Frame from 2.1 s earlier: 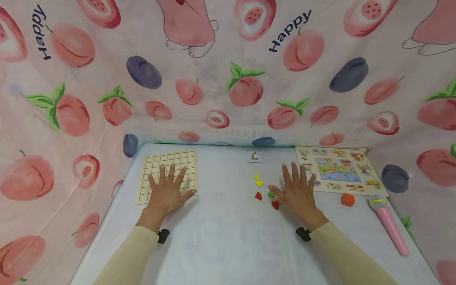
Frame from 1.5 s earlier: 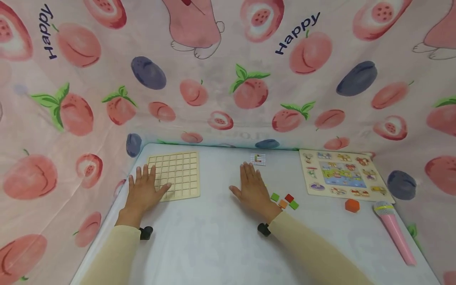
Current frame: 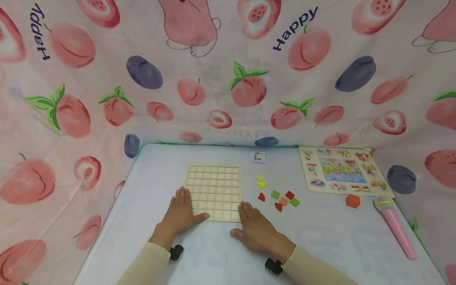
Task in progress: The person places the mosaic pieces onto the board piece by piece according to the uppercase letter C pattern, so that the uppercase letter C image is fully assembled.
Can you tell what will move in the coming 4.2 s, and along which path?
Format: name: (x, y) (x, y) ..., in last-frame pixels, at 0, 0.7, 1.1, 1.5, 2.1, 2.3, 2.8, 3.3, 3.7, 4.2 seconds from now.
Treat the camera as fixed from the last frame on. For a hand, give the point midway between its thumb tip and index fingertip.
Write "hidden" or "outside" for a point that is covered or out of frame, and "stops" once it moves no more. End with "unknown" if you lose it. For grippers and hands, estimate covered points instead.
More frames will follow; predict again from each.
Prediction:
wooden grid mosaic board: (213, 192) (224, 200) stops
yellow mosaic piece: (262, 184) (262, 184) (262, 184) (262, 184) (262, 184) (262, 184) (264, 185) (264, 184) (264, 183) (263, 175)
left hand: (198, 201) (209, 209) (200, 199) stops
right hand: (237, 219) (250, 226) (263, 198) (268, 176) (265, 179) (265, 182) (266, 182) (265, 183) (266, 183) (264, 174)

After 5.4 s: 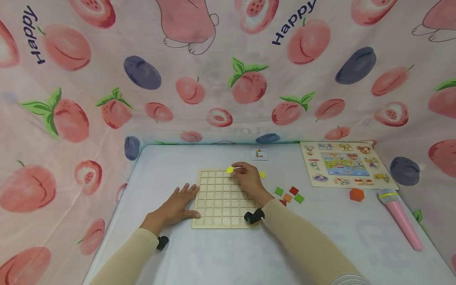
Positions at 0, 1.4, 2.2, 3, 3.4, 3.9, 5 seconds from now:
yellow mosaic piece: (230, 169) (219, 180) stops
right hand: (233, 169) (221, 180) (221, 180) (240, 177) (268, 176) (296, 180) (292, 189)

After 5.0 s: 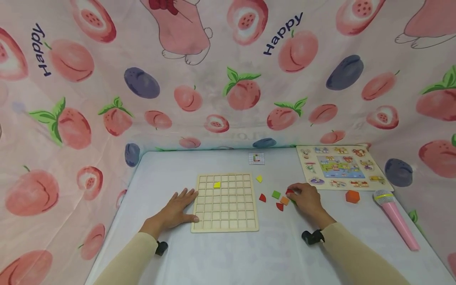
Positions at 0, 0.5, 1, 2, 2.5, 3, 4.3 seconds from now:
red square mosaic piece: (289, 192) (288, 191) (288, 189) (282, 178) (270, 174) (258, 173) (227, 176)
right hand: (289, 191) (291, 190) (291, 189) (286, 178) (274, 175) (262, 173) (230, 174)

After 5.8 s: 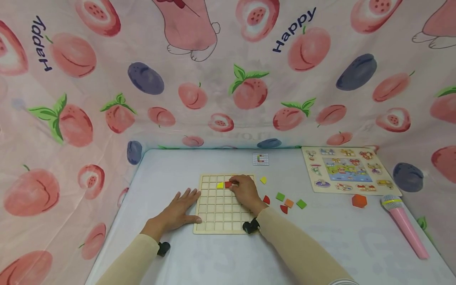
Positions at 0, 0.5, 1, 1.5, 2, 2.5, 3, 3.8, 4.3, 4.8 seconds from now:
right hand: (231, 184) (231, 183) (230, 183) (230, 182) (231, 181) (233, 177) (243, 171) (265, 169) (266, 176) (265, 178)

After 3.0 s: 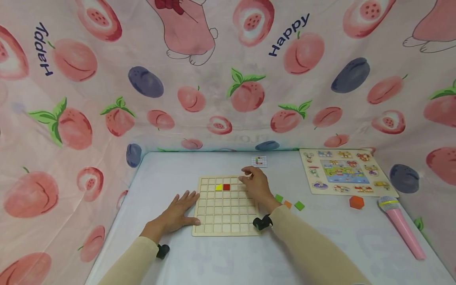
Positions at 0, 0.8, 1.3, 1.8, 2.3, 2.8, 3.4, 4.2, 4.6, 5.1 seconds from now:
yellow mosaic piece: (262, 182) (262, 182) (262, 182) (262, 182) (262, 183) (262, 183) (263, 174) (241, 179) (235, 184) (234, 186)
right hand: (242, 173) (263, 171) (264, 178) (263, 180) (264, 182) (263, 183) (263, 174) (242, 178) (236, 184) (235, 186)

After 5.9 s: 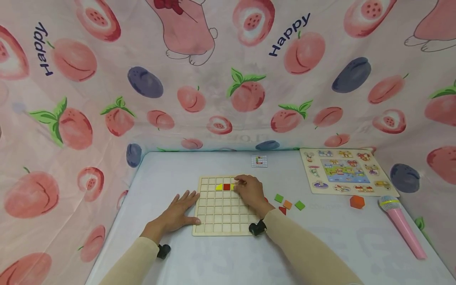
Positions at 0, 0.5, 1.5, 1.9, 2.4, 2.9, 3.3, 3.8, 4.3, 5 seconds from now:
green square mosaic piece: (300, 205) (300, 205) (300, 205) (300, 205) (300, 205) (301, 202) (301, 197) (290, 190) (273, 185) (242, 181)
right hand: (236, 183) (242, 179) (299, 195) (303, 204) (302, 205) (304, 203) (305, 197) (293, 190) (276, 184) (245, 180)

